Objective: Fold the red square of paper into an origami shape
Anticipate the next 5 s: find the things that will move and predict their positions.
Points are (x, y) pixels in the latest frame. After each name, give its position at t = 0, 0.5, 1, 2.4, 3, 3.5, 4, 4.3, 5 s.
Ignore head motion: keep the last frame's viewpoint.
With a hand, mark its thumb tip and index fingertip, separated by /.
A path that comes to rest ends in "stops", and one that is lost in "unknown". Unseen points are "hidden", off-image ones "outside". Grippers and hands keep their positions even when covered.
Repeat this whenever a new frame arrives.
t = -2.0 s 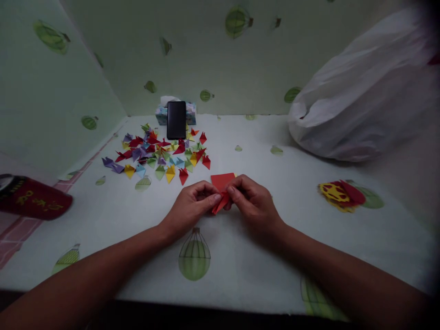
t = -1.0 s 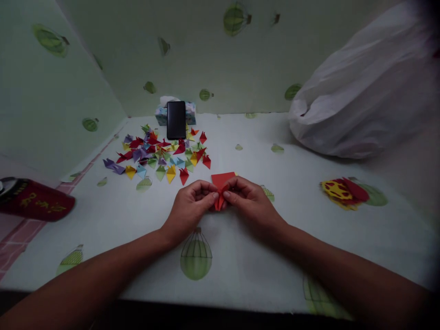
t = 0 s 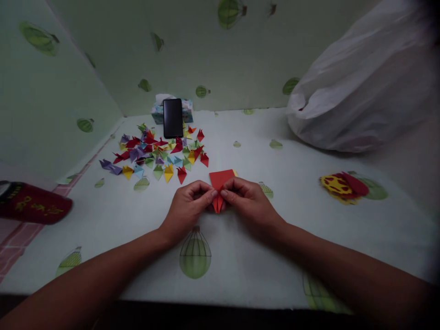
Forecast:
red folded origami paper: (218, 203) (220, 205) (218, 206) (217, 196) (219, 196) (220, 194) (219, 191) stops
left hand: (219, 191)/(216, 198) (222, 197)/(219, 200) (221, 196)/(216, 199) (217, 191)/(214, 192) (221, 194)/(216, 190) (222, 195)/(217, 188) (225, 197)/(217, 186) stops
right hand: (219, 191)/(222, 198) (219, 190)/(224, 200) (216, 192)/(222, 197) (218, 192)/(222, 194) (218, 190)/(224, 192) stops

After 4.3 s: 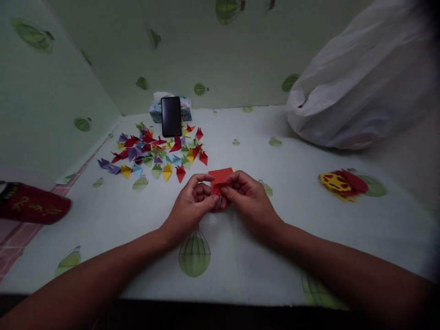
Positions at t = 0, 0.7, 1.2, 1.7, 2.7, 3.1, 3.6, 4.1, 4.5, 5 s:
red folded origami paper: (219, 188) (219, 188) (214, 183) (217, 185) (215, 186) (216, 190) (216, 192) (216, 191) (215, 194) (218, 202)
left hand: (222, 195)/(214, 181) (222, 197)/(214, 183) (215, 186)/(215, 184) (217, 189)/(211, 184) (217, 192)/(215, 195) (217, 188)/(215, 194) (219, 190)/(215, 192) (215, 186)/(212, 196) (217, 188)/(212, 198) (221, 195)/(213, 202)
right hand: (219, 187)/(226, 188) (220, 184)/(226, 189) (218, 189)/(222, 184) (218, 191)/(222, 189) (220, 194)/(217, 194) (221, 192)/(220, 190) (219, 191)/(224, 195) (218, 191)/(226, 196) stops

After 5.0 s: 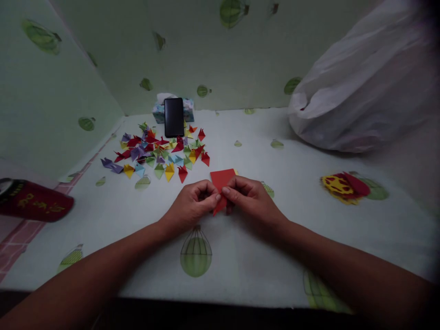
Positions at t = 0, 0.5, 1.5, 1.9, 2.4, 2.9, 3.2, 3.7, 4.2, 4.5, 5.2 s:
red folded origami paper: (221, 203) (224, 192) (220, 189) (220, 191) (223, 188) (220, 190) stops
left hand: (223, 195)/(215, 202) (222, 194)/(216, 196) (217, 194)/(218, 190) (223, 194)/(219, 199) (222, 189)/(218, 188) (216, 190)/(214, 190) (217, 189)/(214, 192) (218, 191)/(216, 195) (217, 191)/(215, 196) (217, 188)/(214, 197) (218, 185)/(215, 191)
right hand: (220, 189)/(228, 200) (228, 183)/(231, 196) (225, 192)/(224, 191) (222, 190)/(225, 199) (227, 182)/(232, 192) (223, 187)/(231, 198) (221, 188)/(227, 198) (222, 190)/(232, 201) (224, 189)/(231, 200) (223, 191)/(232, 202) (220, 188)/(228, 196)

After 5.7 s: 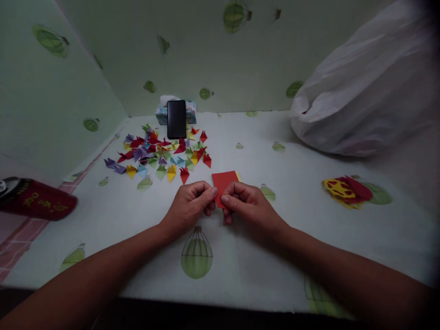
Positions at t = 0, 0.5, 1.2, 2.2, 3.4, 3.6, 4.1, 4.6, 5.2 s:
red folded origami paper: (220, 200) (223, 196) (223, 206) (226, 208) (219, 196) (220, 196) (219, 191) (220, 191) (218, 197)
left hand: (220, 188)/(214, 204) (221, 189)/(217, 195) (220, 193)/(215, 201) (221, 196)/(218, 203) (221, 187)/(214, 196) (224, 191)/(216, 197) (218, 186)/(210, 197) (219, 186)/(212, 199) (222, 189)/(217, 199)
right hand: (218, 197)/(229, 204) (223, 190)/(230, 199) (218, 197)/(225, 204) (220, 198)/(227, 205) (220, 194)/(224, 195) (219, 194)/(229, 206) (222, 187)/(228, 202) (223, 188)/(227, 199) (223, 195)/(224, 197)

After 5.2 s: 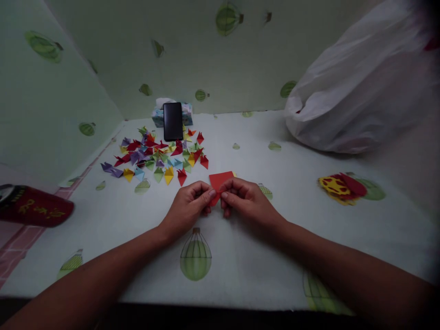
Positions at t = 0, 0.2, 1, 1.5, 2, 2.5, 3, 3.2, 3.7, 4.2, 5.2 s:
red folded origami paper: (215, 198) (216, 199) (215, 199) (216, 201) (217, 203) (217, 198) (221, 195) (219, 195) (224, 186) (219, 197) (213, 190)
left hand: (219, 190)/(214, 200) (219, 192)/(216, 201) (218, 190)/(216, 199) (221, 196)/(216, 199) (223, 196)/(216, 204) (219, 189)/(216, 203) (222, 193)/(213, 202) (222, 194)/(214, 203) (207, 178)/(203, 188) (223, 195)/(215, 204) (218, 191)/(212, 197)
right hand: (220, 195)/(221, 198) (220, 197)/(222, 199) (220, 196)/(221, 198) (221, 197)/(223, 198) (221, 194)/(227, 203) (222, 189)/(230, 202) (224, 186)/(231, 199) (220, 189)/(228, 200) (227, 178)/(234, 190) (218, 191)/(227, 204) (216, 195)/(224, 205)

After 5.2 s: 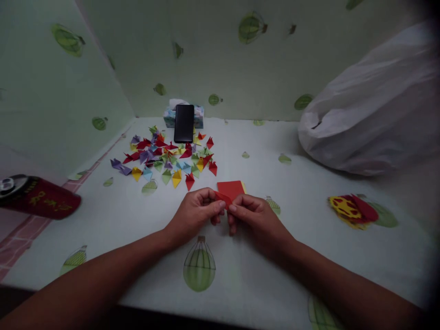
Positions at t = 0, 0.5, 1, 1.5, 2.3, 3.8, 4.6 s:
red folded origami paper: (224, 201) (228, 214) (228, 213) (227, 216) (229, 219) (229, 220) (231, 217)

